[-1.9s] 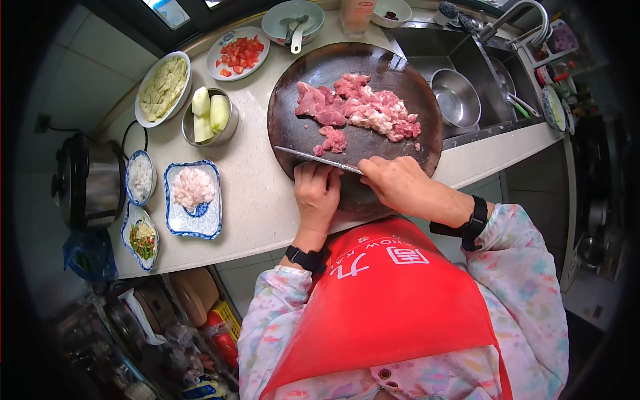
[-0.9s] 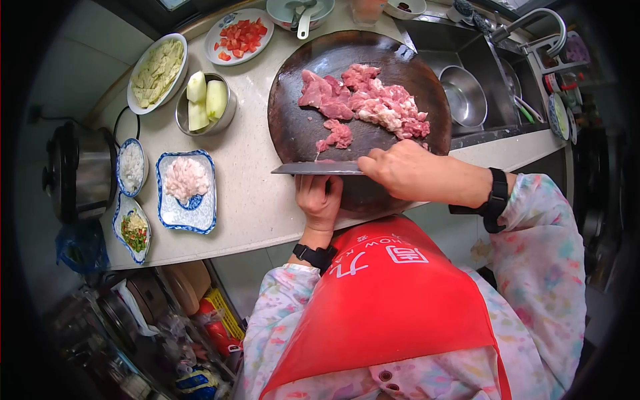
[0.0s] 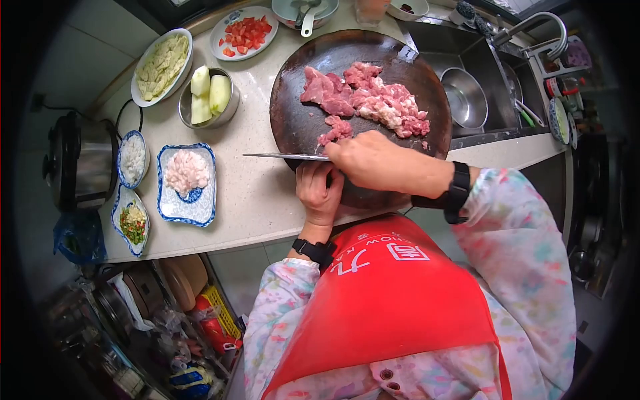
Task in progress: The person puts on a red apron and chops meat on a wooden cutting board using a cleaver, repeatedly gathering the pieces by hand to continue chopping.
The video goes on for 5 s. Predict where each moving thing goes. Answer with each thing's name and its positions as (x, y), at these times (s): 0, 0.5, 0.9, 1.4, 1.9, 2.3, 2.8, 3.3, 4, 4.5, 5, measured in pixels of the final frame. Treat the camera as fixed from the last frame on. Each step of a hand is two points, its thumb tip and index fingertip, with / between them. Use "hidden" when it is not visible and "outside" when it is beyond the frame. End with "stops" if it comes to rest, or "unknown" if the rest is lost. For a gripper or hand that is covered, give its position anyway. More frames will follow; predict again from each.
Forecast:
steel cleaver: (290, 156) (338, 137) (335, 143) (340, 168) (319, 161) (292, 150) (333, 169) (311, 158) (313, 158) (288, 153) (314, 160)
left hand: (330, 169)/(331, 163) (334, 171)/(336, 166) (334, 168)/(330, 161) (329, 161)/(322, 151) (324, 164)/(322, 161) stops
right hand: (350, 167)/(347, 158) (377, 167)/(383, 159) (374, 175)/(378, 166) (386, 195)/(381, 182) (375, 187)/(371, 174) (348, 170)/(342, 157) (388, 198)/(378, 183) (368, 179)/(360, 169) (375, 184)/(365, 171) (349, 176)/(337, 161) (374, 188)/(366, 174)

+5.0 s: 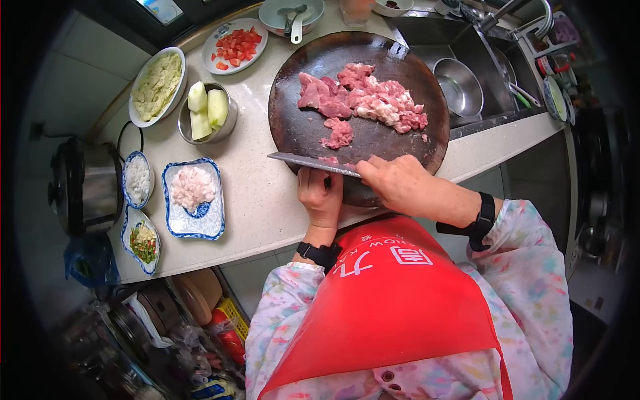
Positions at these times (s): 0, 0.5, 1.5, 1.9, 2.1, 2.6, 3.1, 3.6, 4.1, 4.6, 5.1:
steel cleaver: (317, 164) (292, 158) (310, 145) (318, 163) (299, 152) (365, 176) (405, 169) (393, 190) (410, 152) (399, 157) (405, 147)
small piece of raw pork: hidden hidden (322, 168) (314, 157) (310, 152) (300, 139) (315, 143) (315, 143) (315, 143) (310, 144) (345, 181)
small pile of diced pork: (338, 133) (338, 133) (338, 133) (338, 133) (338, 133) (338, 133) (338, 133) (338, 133) (358, 148) (357, 154) (357, 154)
left hand: (329, 169)/(327, 163) (329, 167)/(326, 161) (329, 169)/(327, 165) (328, 171)/(325, 171) (331, 167)/(328, 169) (294, 145)/(292, 140) (390, 180)/(376, 145) (328, 144)/(329, 131) (346, 148)/(354, 134) (307, 148)/(305, 139) (339, 184)/(340, 174)
right hand: (379, 186)/(369, 172) (349, 173)/(338, 161) (362, 172)/(356, 162) (374, 183)/(365, 171) (351, 171)/(349, 162) (410, 189)/(407, 178) (419, 182)/(418, 175) (425, 189)/(424, 184) (440, 190)/(434, 177) (431, 189)/(427, 174) (434, 188)/(429, 174)

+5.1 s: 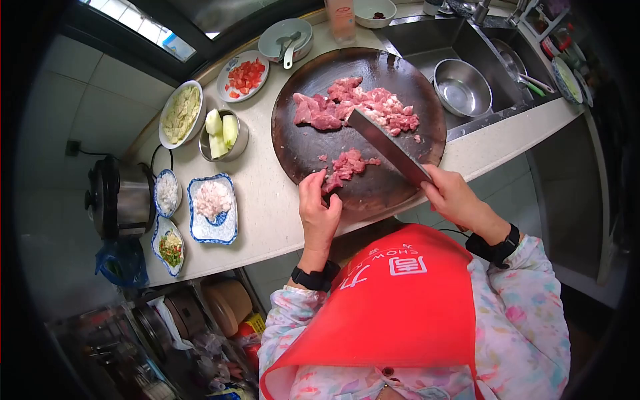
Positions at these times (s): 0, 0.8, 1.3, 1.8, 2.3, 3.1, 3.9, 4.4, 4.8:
steel cleaver: (388, 147) (347, 192) (317, 162) (335, 185) (318, 179) (326, 183) (321, 184) (340, 185) (313, 165)
right hand: (423, 185)/(417, 172) (403, 219)/(389, 199) (368, 186)/(363, 176) (394, 206)/(387, 194) (375, 196)/(369, 186) (381, 196)/(375, 187) (378, 198)/(370, 187) (396, 203)/(389, 192) (367, 187)/(363, 180)

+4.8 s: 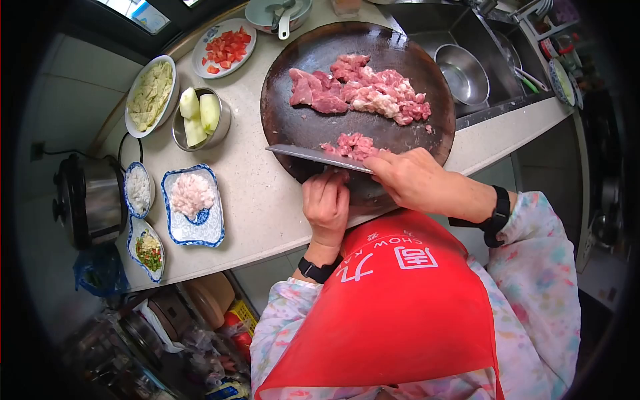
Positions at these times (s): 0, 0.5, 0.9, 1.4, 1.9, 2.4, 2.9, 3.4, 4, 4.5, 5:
steel cleaver: (321, 158) (309, 171) (347, 180) (313, 162) (337, 172) (338, 178) (321, 142) (331, 166) (312, 149) (333, 166) (320, 163)
small piece of raw pork: (341, 174) (341, 175) (340, 175) (340, 175) (338, 172) (335, 168) (333, 164) hidden hidden hidden hidden
left hand: (339, 184)/(341, 174) (338, 182)/(339, 172) (341, 179)/(335, 168) (336, 180)/(339, 174) (337, 181)/(337, 175) (340, 179)/(338, 171) (333, 174)/(335, 164) (333, 174)/(332, 168) (327, 172)/(328, 163) stops
right hand: (384, 185)/(380, 177) (373, 183)/(370, 175) (411, 198)/(407, 189) (379, 174)/(372, 166) (399, 189)/(396, 179) (405, 193)/(400, 184) (369, 172)/(372, 160) (388, 193)/(389, 183) (365, 176)/(363, 166) (392, 187)/(387, 177) (384, 178)/(379, 165)

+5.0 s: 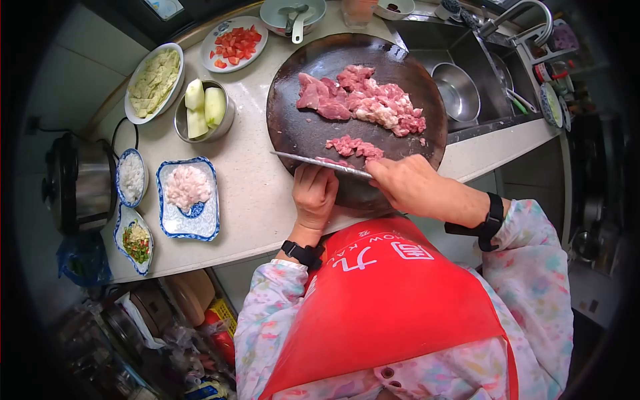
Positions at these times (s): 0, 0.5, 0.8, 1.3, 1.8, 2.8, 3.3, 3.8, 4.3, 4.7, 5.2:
steel cleaver: (324, 165) (314, 139) (332, 161) (343, 134) (342, 165) (323, 143) (316, 131) (296, 136) (312, 138) (318, 151) (345, 142)
small piece of raw pork: hidden hidden hidden (337, 152) hidden hidden hidden hidden hidden (310, 163) (325, 156)
left hand: (328, 173)/(330, 167) (329, 173)/(333, 166) (327, 173)/(332, 167) (334, 169)/(336, 158) (330, 169)/(334, 160) (332, 168)/(334, 161) (330, 170)/(333, 165) (329, 170)/(330, 167) (330, 173)/(332, 170) (310, 174)/(309, 169) (323, 165)/(321, 158)
right hand: (382, 183)/(379, 171) (359, 171)/(360, 163) (379, 185)/(380, 177) (377, 171)/(383, 161) (392, 194)/(391, 186) (363, 172)/(368, 161) (356, 168)/(357, 157) (340, 165)/(345, 153) (354, 166)/(354, 149) (376, 185)/(372, 173) (383, 179)/(385, 164)

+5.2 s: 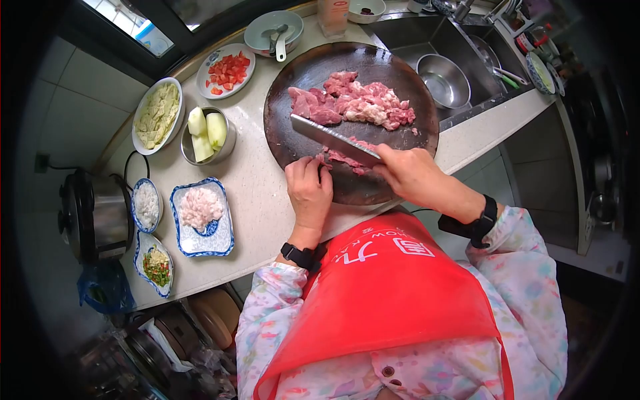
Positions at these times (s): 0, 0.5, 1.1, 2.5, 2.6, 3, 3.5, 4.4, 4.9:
steel cleaver: (336, 141) (328, 152) (377, 134) (315, 157) (310, 151) (336, 167) (323, 141) (316, 156) (292, 161)
lean pork slice: (326, 117) (326, 117) (332, 115) hidden hidden hidden (334, 164) hidden hidden
left hand: (322, 168)/(319, 162) (315, 173)/(314, 165) (319, 121)/(326, 106) (340, 169)/(337, 154) (338, 168)/(337, 158) stops
right hand: (377, 169)/(377, 155) (370, 174)/(371, 162) (406, 170)/(413, 162) (373, 183)/(364, 171) (363, 170)/(356, 161) (387, 191)/(377, 179) (366, 164)/(354, 151) (367, 179)/(353, 163) (344, 178)/(330, 161)

